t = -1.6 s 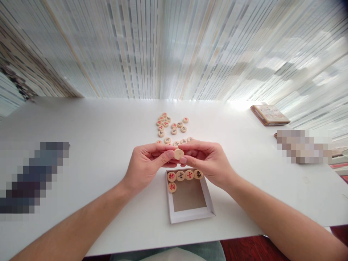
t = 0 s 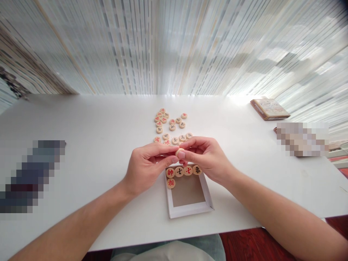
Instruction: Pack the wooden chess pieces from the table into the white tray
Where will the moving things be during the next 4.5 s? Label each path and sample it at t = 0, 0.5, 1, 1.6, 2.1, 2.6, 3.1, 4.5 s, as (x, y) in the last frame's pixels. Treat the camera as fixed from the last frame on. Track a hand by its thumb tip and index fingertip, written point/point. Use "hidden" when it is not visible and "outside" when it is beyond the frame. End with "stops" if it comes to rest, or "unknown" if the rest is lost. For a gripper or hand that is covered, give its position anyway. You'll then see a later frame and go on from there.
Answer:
round wooden chess piece with red 相: (181, 153) (179, 151) (177, 150) (176, 149) (176, 168) (172, 184) stops
left hand: (183, 159)/(182, 149) (182, 158)/(179, 147) (180, 154)/(178, 146) (176, 149)/(176, 143) (165, 144)/(172, 141) (166, 151)/(172, 150) (166, 152)/(171, 150) (167, 159)/(174, 164)
right hand: (176, 161)/(179, 152) (179, 156)/(176, 146) (175, 161)/(176, 148) (177, 155)/(174, 147) (175, 171)/(177, 168) (171, 187)/(176, 185) (171, 186)/(175, 188) (180, 164)/(184, 175)

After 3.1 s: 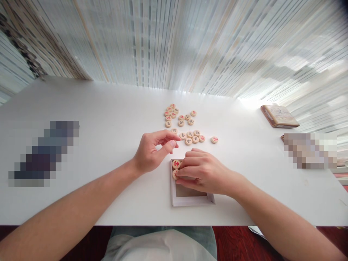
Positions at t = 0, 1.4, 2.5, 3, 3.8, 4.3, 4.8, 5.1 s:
left hand: (176, 144)/(181, 143) (175, 151)/(181, 157) (154, 123)/(156, 122) (155, 124)/(156, 125) (157, 126)/(157, 130) (159, 129)/(159, 131) (166, 135)/(163, 134) (164, 132)/(163, 132)
right hand: (176, 177)/(179, 180) (188, 157)/(190, 168) (210, 123)/(206, 127) (206, 124)/(203, 130) (210, 123)/(202, 130) (208, 125)/(201, 130) (205, 127)/(201, 132) (203, 127)/(198, 128)

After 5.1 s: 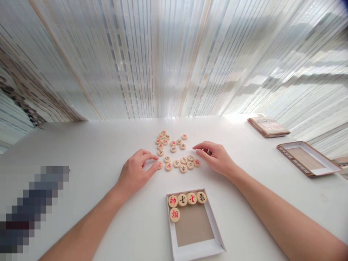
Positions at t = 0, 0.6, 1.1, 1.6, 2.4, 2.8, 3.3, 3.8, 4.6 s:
round wooden chess piece with black 馬: (167, 137) (167, 137) (167, 138) (164, 137) (181, 167) (180, 180) (182, 184) (181, 186) (182, 187)
left hand: (158, 163)/(157, 162) (155, 160)/(156, 160) (155, 160)/(155, 162) (154, 160)/(156, 162) (168, 168)/(168, 165) (179, 183)/(180, 175) (181, 187)/(188, 181) (184, 193)/(185, 181) (185, 194)/(188, 179)
right hand: (196, 151)/(193, 152) (187, 138)/(185, 140) (167, 138)/(171, 140) (162, 138)/(165, 140) (180, 166)/(181, 163) (177, 185)/(181, 179) (179, 184)/(186, 187) (180, 203)/(180, 185) (181, 197)/(178, 184)

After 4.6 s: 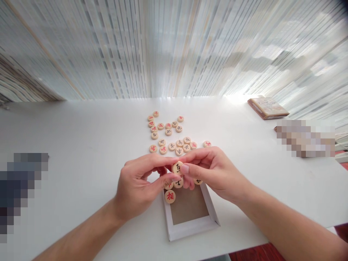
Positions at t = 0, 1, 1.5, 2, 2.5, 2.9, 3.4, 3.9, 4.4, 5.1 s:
round wooden chess piece with black 馬: (177, 169) (177, 166) (176, 163) (180, 168) (176, 166) (176, 161) stops
left hand: (181, 177)/(184, 160) (174, 168)/(180, 161) (172, 166)/(178, 159) (182, 178)/(186, 164) (175, 169)/(179, 159) (176, 165)/(174, 159) (183, 168)/(175, 159) (179, 167)/(175, 163) (179, 168)/(177, 156) (176, 162)/(176, 158)
right hand: (176, 179)/(173, 166) (172, 185)/(173, 166) (173, 177)/(172, 158) (172, 180)/(179, 169) (173, 176)/(177, 163) (176, 171)/(179, 160) (172, 177)/(171, 157) (175, 174)/(169, 155) (181, 163)/(172, 151) (178, 176)/(178, 155)

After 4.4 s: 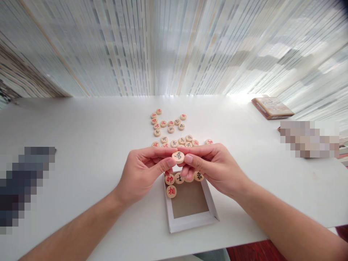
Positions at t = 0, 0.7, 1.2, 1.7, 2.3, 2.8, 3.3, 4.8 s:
round wooden chess piece with black 馬: (178, 157) (178, 155) (181, 159) (182, 160) (184, 164) stops
left hand: (181, 163)/(179, 152) (178, 157)/(178, 154) (183, 166)/(182, 153) (181, 167)/(186, 154) (184, 169)/(189, 159) (183, 170)/(188, 158) (184, 173)/(190, 161) (178, 159)/(176, 160)
right hand: (183, 158)/(174, 147) (180, 171)/(180, 151) (177, 162)/(182, 160) (178, 162)/(187, 163) (177, 168)/(185, 164) (177, 173)/(185, 164) (176, 173)/(184, 166) (183, 167)/(182, 166)

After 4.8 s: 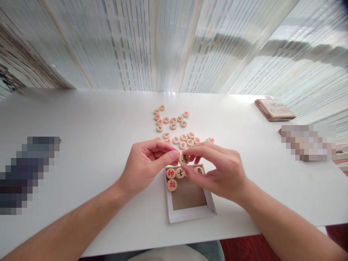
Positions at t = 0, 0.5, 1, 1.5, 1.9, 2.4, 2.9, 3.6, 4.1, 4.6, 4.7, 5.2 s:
round wooden chess piece with black 馬: (184, 159) (187, 190) (183, 185) (182, 184) stops
round wooden chess piece with black 馬: (184, 137) (184, 137) (184, 137) (184, 137) (184, 137) (184, 137) (184, 139) (181, 153) (182, 156) (182, 153) stops
left hand: (180, 154)/(179, 155) (165, 144)/(168, 150) (166, 145)/(169, 153) (167, 146)/(169, 153) (162, 142)/(165, 148) (152, 132)/(156, 138) (156, 134)/(159, 140) (178, 155)/(179, 149) (180, 159)/(183, 157) (183, 155)/(181, 151) (184, 155)/(183, 149) (187, 158)/(186, 148)
right hand: (184, 162)/(184, 160) (191, 193)/(194, 198) (190, 189)/(195, 201) (187, 187)/(193, 198) (197, 147)/(205, 162) (189, 134)/(184, 128) (184, 137)/(185, 138) (182, 152)/(177, 151) (179, 159)/(177, 159) (183, 155)/(176, 149) (183, 156)/(178, 147) (178, 170)/(182, 151)

